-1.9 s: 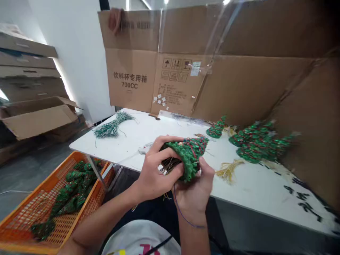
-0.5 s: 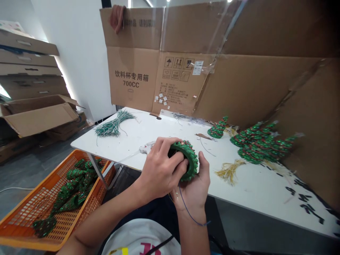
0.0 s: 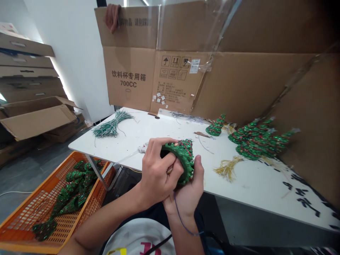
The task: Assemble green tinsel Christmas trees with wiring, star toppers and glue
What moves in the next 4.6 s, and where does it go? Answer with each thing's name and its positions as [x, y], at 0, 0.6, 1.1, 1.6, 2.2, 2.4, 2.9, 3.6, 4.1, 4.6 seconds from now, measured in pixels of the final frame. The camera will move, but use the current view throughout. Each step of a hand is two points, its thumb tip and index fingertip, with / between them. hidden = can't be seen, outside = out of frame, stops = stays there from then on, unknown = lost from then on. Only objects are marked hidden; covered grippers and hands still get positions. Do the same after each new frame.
green Christmas tree with star and wires: [183, 157] [187, 157] [189, 155] [192, 155] [147, 121] [133, 118] [132, 119] [142, 127] [143, 133] [137, 133]
white hot glue gun: [143, 148] [143, 148] [143, 148] [143, 148] [143, 148] [147, 147] [169, 140] [177, 154] [180, 155] [181, 158]
left hand: [177, 158]/[179, 166] [182, 160]/[183, 165] [182, 160]/[185, 166] [180, 164]/[187, 169] [135, 116]/[138, 118] [118, 111]/[121, 110] [123, 117]/[122, 118] [136, 127]/[138, 127] [137, 133]/[139, 136] [133, 133]/[136, 138]
right hand: [197, 154]/[183, 148] [200, 155]/[187, 150] [201, 156]/[188, 150] [200, 158]/[193, 146] [184, 133]/[162, 129] [146, 149]/[155, 141] [167, 144]/[172, 141] [170, 156]/[163, 152] [175, 158]/[167, 157] [175, 160]/[168, 158]

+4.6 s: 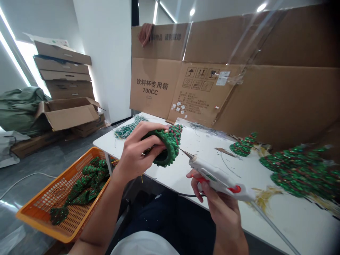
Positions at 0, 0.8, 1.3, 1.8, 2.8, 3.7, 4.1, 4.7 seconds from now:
green Christmas tree with star and wires: [168, 144] [162, 143] [165, 144] [165, 144] [161, 131] [189, 152] [190, 154] [220, 174]
white hot glue gun: [218, 180] [202, 170] [206, 171] [203, 166] [200, 160] hidden hidden hidden
left hand: [162, 143]/[166, 149] [161, 143]/[166, 149] [162, 143]/[166, 150] [162, 143]/[165, 148] [156, 127]/[155, 130] [180, 148]/[181, 152] [184, 152]/[186, 159] [209, 180]/[210, 185]
right hand: [204, 179]/[194, 174] [191, 174]/[187, 174] [194, 174]/[189, 180] unknown

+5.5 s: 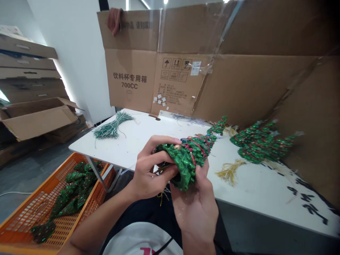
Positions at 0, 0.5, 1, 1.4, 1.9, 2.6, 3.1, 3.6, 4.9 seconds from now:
green Christmas tree with star and wires: [189, 158] [190, 159] [190, 159] [191, 158] [201, 159] [204, 161] [191, 158] [185, 161] [192, 158]
left hand: [179, 164]/[179, 168] [180, 164]/[181, 167] [181, 164]/[182, 168] [180, 164]/[181, 167] [185, 168]/[186, 165] [185, 169]/[186, 168] [182, 165]/[181, 168] [183, 165]/[181, 169] [190, 196]/[193, 179]
right hand: [196, 161]/[199, 147] [198, 164]/[200, 146] [196, 163]/[200, 145] [201, 163]/[201, 144] [195, 168]/[223, 149] [194, 170]/[230, 153] [205, 163]/[201, 145] [198, 158]/[188, 153] [199, 151]/[184, 146]

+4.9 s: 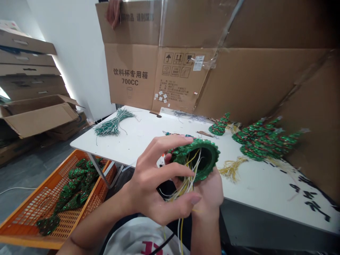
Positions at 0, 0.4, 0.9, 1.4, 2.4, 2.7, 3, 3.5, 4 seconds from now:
green Christmas tree with star and wires: [195, 156] [195, 156] [179, 154] [148, 136] [138, 131] [139, 132] stops
white hot glue gun: [163, 159] [163, 159] [162, 158] [161, 157] [182, 153] [169, 157] stops
left hand: [195, 194]/[198, 177] [171, 162]/[180, 145] [172, 172]/[182, 132] [154, 153]/[146, 116] [143, 141]/[144, 116] [143, 142]/[145, 117] stops
right hand: [202, 148]/[187, 143] [204, 149]/[185, 140] [189, 147]/[171, 145] [155, 160]/[164, 159] [171, 156]/[170, 154] [161, 158]/[160, 155] [161, 157]/[165, 166] stops

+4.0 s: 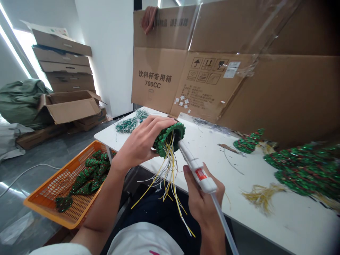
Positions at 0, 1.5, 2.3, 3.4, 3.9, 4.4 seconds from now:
green Christmas tree with star and wires: [169, 138] [168, 137] [168, 137] [169, 137] [164, 130] [174, 136]
white hot glue gun: [197, 170] [194, 169] [195, 170] [200, 168] [219, 167] [216, 158]
left hand: [167, 146]/[179, 124] [171, 148]/[178, 123] [171, 149]/[178, 122] [174, 150]/[179, 123] [167, 144]/[167, 114] unknown
right hand: [187, 168]/[190, 180] [185, 170]/[191, 183] [187, 170]/[193, 184] [186, 168]/[184, 169] [201, 164]/[197, 162] [203, 156]/[200, 153]

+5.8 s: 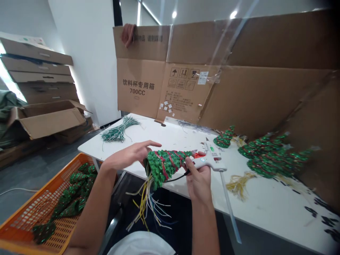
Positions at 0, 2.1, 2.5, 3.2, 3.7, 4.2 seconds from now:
green Christmas tree with star and wires: [165, 163] [183, 141] [188, 143] [189, 143] [182, 143] [181, 142]
white hot glue gun: [210, 159] [156, 162] stops
left hand: [148, 152]/[163, 147] [175, 175]/[173, 132] [161, 158]/[170, 136] [173, 153]/[177, 137] [177, 168]/[175, 137] [172, 169]/[176, 137]
right hand: [186, 156]/[195, 152] [187, 153]/[175, 147] [198, 163]/[191, 146] [192, 161]/[201, 145] [179, 168]/[197, 142] [179, 168]/[196, 145]

